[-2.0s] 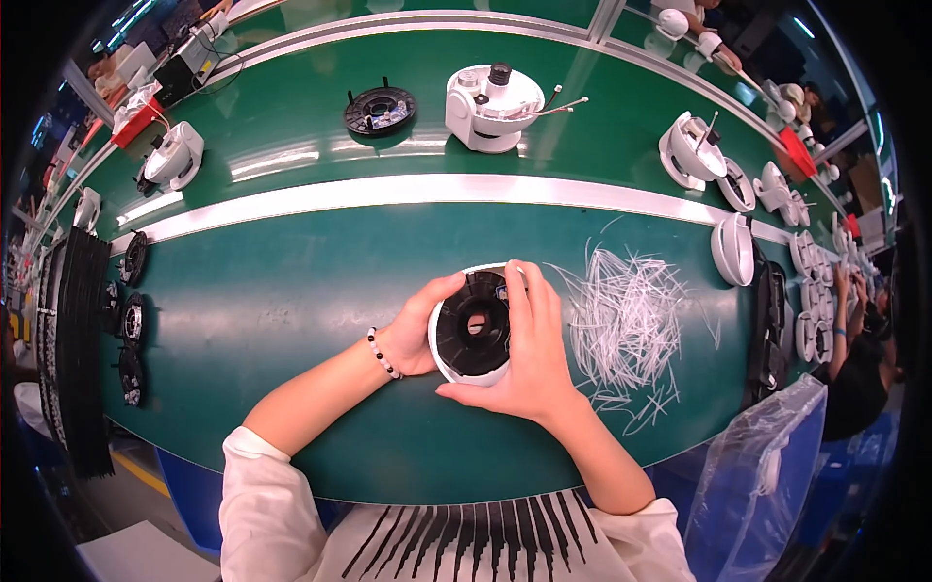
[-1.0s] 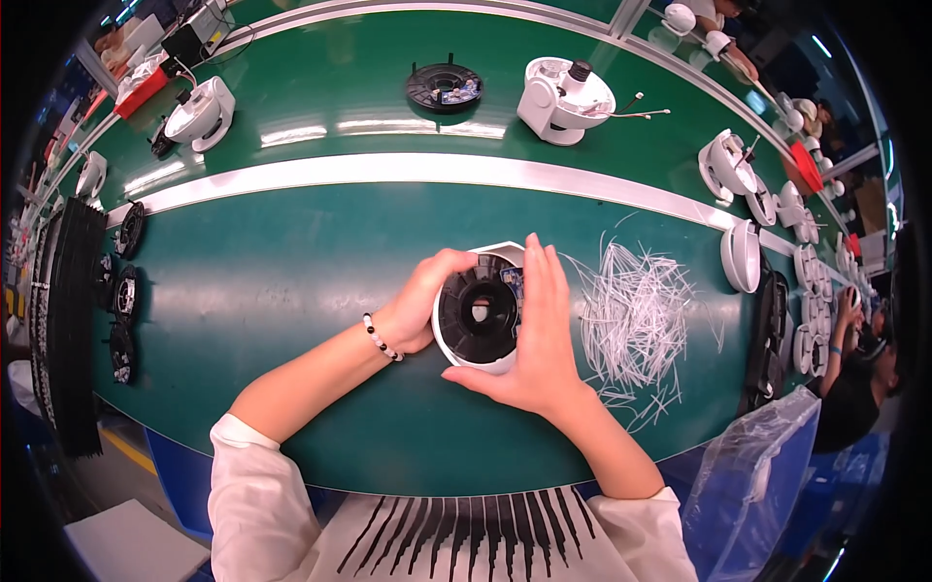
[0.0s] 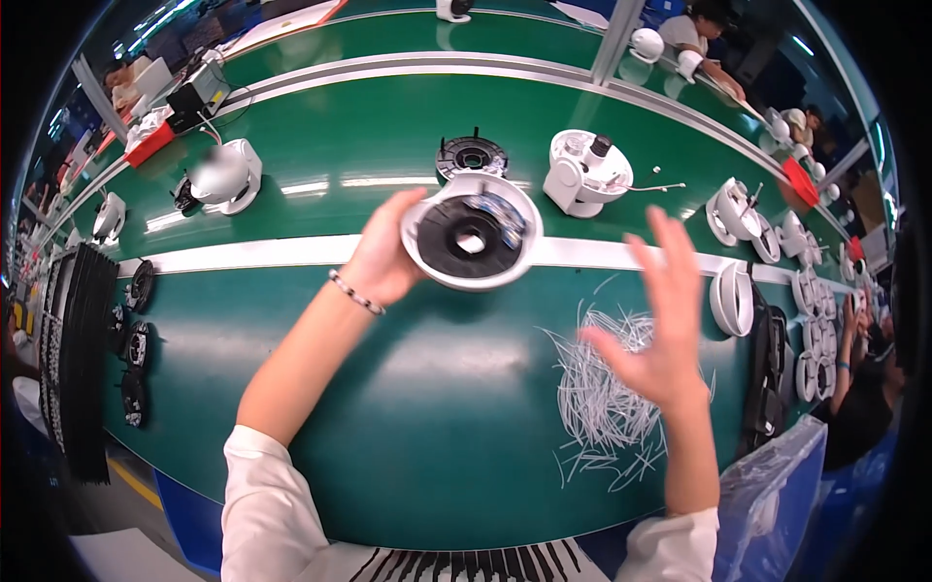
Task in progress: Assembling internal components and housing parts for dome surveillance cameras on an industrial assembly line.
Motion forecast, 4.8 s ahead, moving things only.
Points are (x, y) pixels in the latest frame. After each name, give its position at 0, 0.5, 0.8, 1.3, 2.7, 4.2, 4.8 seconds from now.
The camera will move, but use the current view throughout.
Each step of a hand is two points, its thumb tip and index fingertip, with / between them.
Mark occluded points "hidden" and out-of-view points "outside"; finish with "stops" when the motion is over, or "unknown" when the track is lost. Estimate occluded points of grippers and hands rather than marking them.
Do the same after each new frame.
black camera disc with circuit board: (470, 234) (452, 298) (417, 302) (379, 290) (318, 170) stops
white housing ring: (472, 233) (452, 297) (416, 302) (379, 292) (318, 170) stops
black camera disc with circuit board: (472, 157) (472, 157) (472, 157) (472, 157) (503, 179) (251, 278) (238, 331)
white housing ring: (734, 298) (734, 298) (734, 298) (734, 298) (609, 307) (212, 345) (201, 325)
left hand: (424, 192)/(465, 207) (385, 228)/(481, 236) (369, 228)/(456, 239) (348, 254)/(413, 243) (484, 170)/(480, 156) (241, 307)/(227, 270) (221, 284)/(279, 309)
right hand: (603, 326)/(645, 236) (444, 365)/(478, 221) (416, 372)/(436, 221) (372, 354)/(419, 222) (593, 368)/(598, 359) (270, 403)/(295, 308) (232, 385)/(290, 299)

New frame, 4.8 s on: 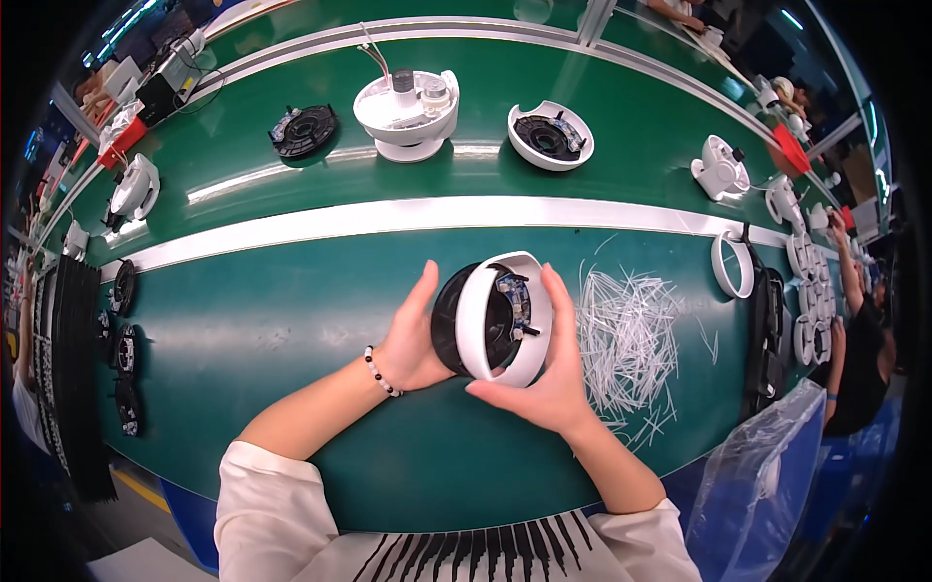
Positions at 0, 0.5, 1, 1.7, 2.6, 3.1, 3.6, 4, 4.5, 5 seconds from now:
black camera disc with circuit board: (481, 317) (455, 327) (432, 328) (400, 333) (232, 171) stops
white housing ring: (504, 320) (455, 330) (429, 332) (399, 337) (234, 171) stops
black camera disc with circuit board: (304, 131) (304, 131) (304, 131) (304, 131) (304, 131) (367, 131) (254, 239) (211, 287) (218, 309) (206, 343)
white housing ring: (732, 265) (732, 265) (732, 265) (732, 265) (698, 270) (533, 315) (427, 347) (403, 340) (343, 287) (290, 323)
left hand: (431, 261)/(507, 283) (414, 275)/(478, 284) (392, 268)/(470, 286) (377, 312)/(433, 306) (205, 155)/(194, 139) (363, 112)/(358, 91) (261, 247)/(267, 219) (214, 268)/(224, 253) (242, 354)/(239, 294) (190, 299)/(230, 304)
right hand: (479, 385)/(554, 272) (435, 400)/(513, 281) (421, 397)/(486, 275) (395, 394)/(451, 281) (675, 279)/(683, 274) (447, 406)/(435, 392) (340, 436)/(317, 398) (299, 415)/(279, 314) (207, 332)/(258, 250) (206, 386)/(204, 279)

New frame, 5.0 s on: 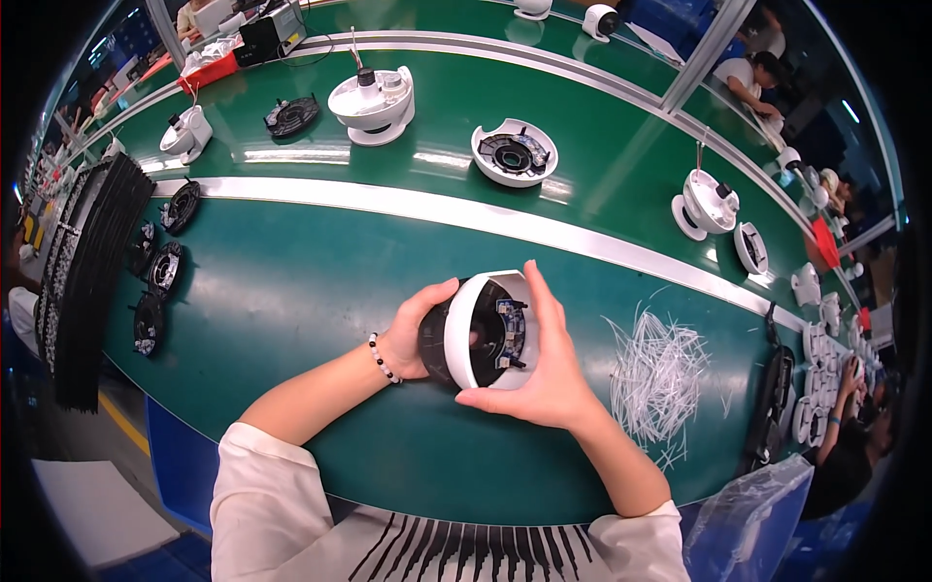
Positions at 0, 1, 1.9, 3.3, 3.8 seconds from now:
black camera disc with circuit board: (469, 336) (401, 309) (616, 192) (604, 185) (604, 185)
white housing ring: (492, 332) (399, 311) (607, 195) (604, 185) (604, 185)
black camera disc with circuit board: (291, 116) (291, 116) (291, 116) (181, 232) hidden
left hand: (446, 273)/(495, 297) (368, 262)/(442, 276) (346, 242)/(397, 255) (188, 249)/(182, 235) (376, 403)/(414, 391)
right hand: (469, 392)/(537, 265) (385, 370)/(442, 248) (624, 252)/(615, 220) (755, 319)/(840, 254) unknown

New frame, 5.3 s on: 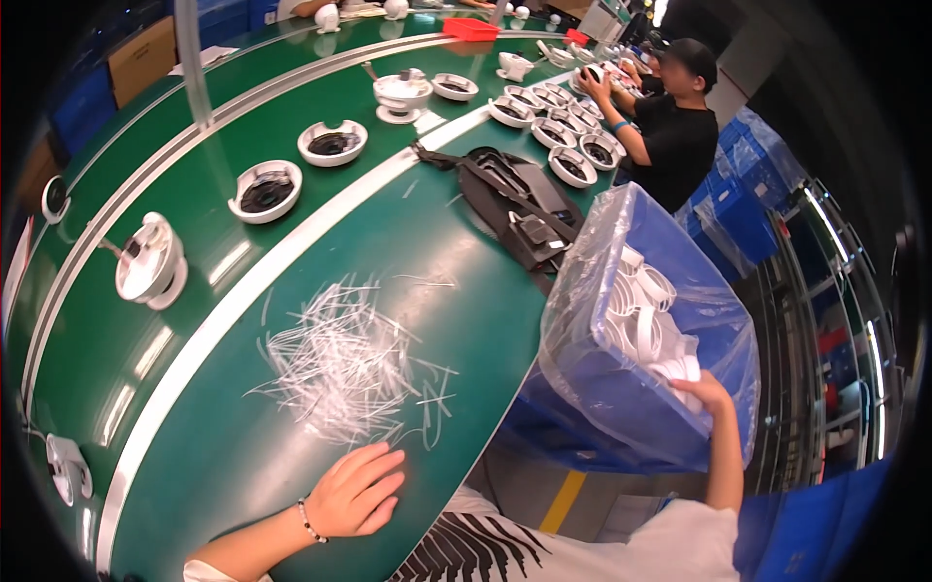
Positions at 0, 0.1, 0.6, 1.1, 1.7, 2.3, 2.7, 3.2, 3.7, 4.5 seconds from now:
stack of white housing rings: (676, 378) (691, 379) (483, 136) (437, 193) (413, 196) stops
stack of white housing rings: hidden hidden hidden hidden hidden (639, 326) (642, 334) (664, 260) (493, 254) (481, 240)
left hand: (391, 499)/(396, 476) (381, 501)/(387, 480) (327, 512)/(322, 488) (332, 508)/(322, 469) (296, 507)/(280, 470) (279, 477)/(260, 442) (264, 474)/(244, 440) (286, 495)/(254, 454) (297, 495)/(268, 459) (273, 498)/(271, 474)
right hand: (671, 387)/(672, 375) (688, 394)/(699, 373) (535, 145)/(526, 133) (463, 197)/(467, 190) (647, 249)/(660, 225) (605, 361)/(619, 349) (609, 367)/(614, 357) (679, 287)/(690, 264) (522, 273)/(528, 264) (657, 271)/(667, 250)

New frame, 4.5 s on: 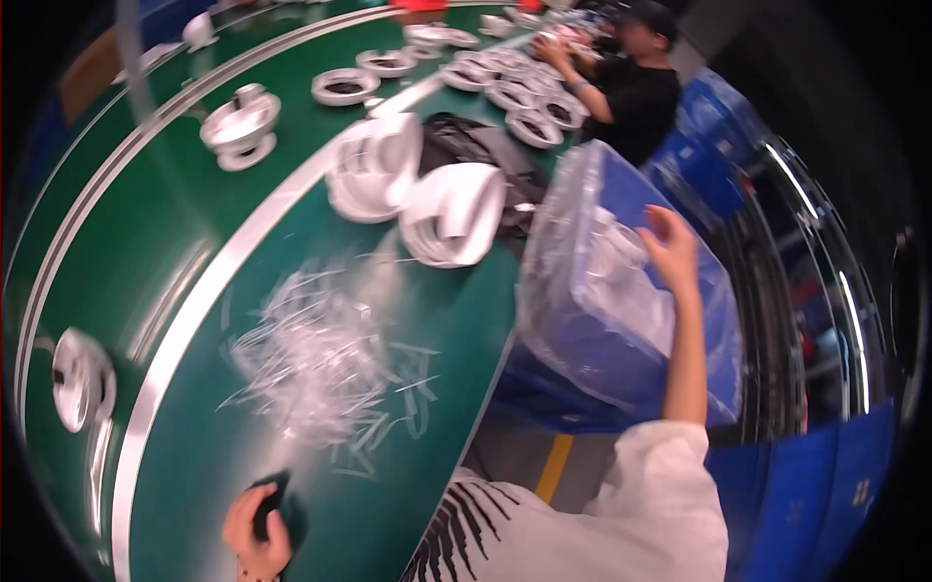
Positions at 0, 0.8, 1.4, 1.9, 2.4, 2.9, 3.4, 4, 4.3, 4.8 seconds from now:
stack of white housing rings: hidden (639, 270) (713, 218) (563, 269) (519, 265) (518, 285) (523, 278) stops
left hand: (274, 509)/(267, 485) (261, 492)/(261, 478) (276, 498)/(280, 487) (281, 507)/(284, 501) (285, 516)/(289, 509) (282, 515)/(286, 510) (278, 517)/(282, 511) (272, 516)/(275, 510) (262, 517)/(266, 511) (270, 501)/(274, 494)
right hand: (647, 237)/(656, 216) (613, 300)/(621, 288) (719, 251)/(728, 230) (573, 298)/(578, 300) (513, 287)/(524, 285) (535, 306)/(527, 298) (536, 303)/(560, 288) (457, 363)/(477, 316) (603, 302)/(608, 288) (508, 283)/(503, 273)

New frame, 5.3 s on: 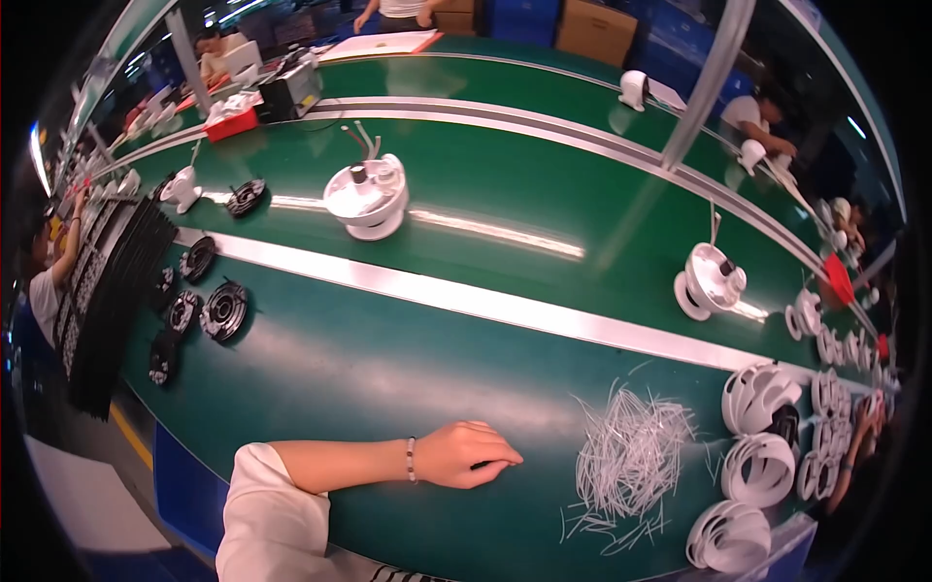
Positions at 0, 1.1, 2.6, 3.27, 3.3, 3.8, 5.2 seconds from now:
stack of white housing rings: hidden outside (729, 391) stops
stack of white housing rings: hidden hidden hidden outside outside outside (721, 474)
left hand: (503, 462)/(517, 459) (485, 444)/(496, 447) (490, 461)/(501, 465) (473, 433)/(485, 434) (473, 434)/(486, 434) (479, 448)/(491, 449) (481, 458)/(494, 456)
right hand: (625, 352)/(621, 346) outside (737, 442)/(751, 432) outside/(705, 575) outside/(703, 577) unknown

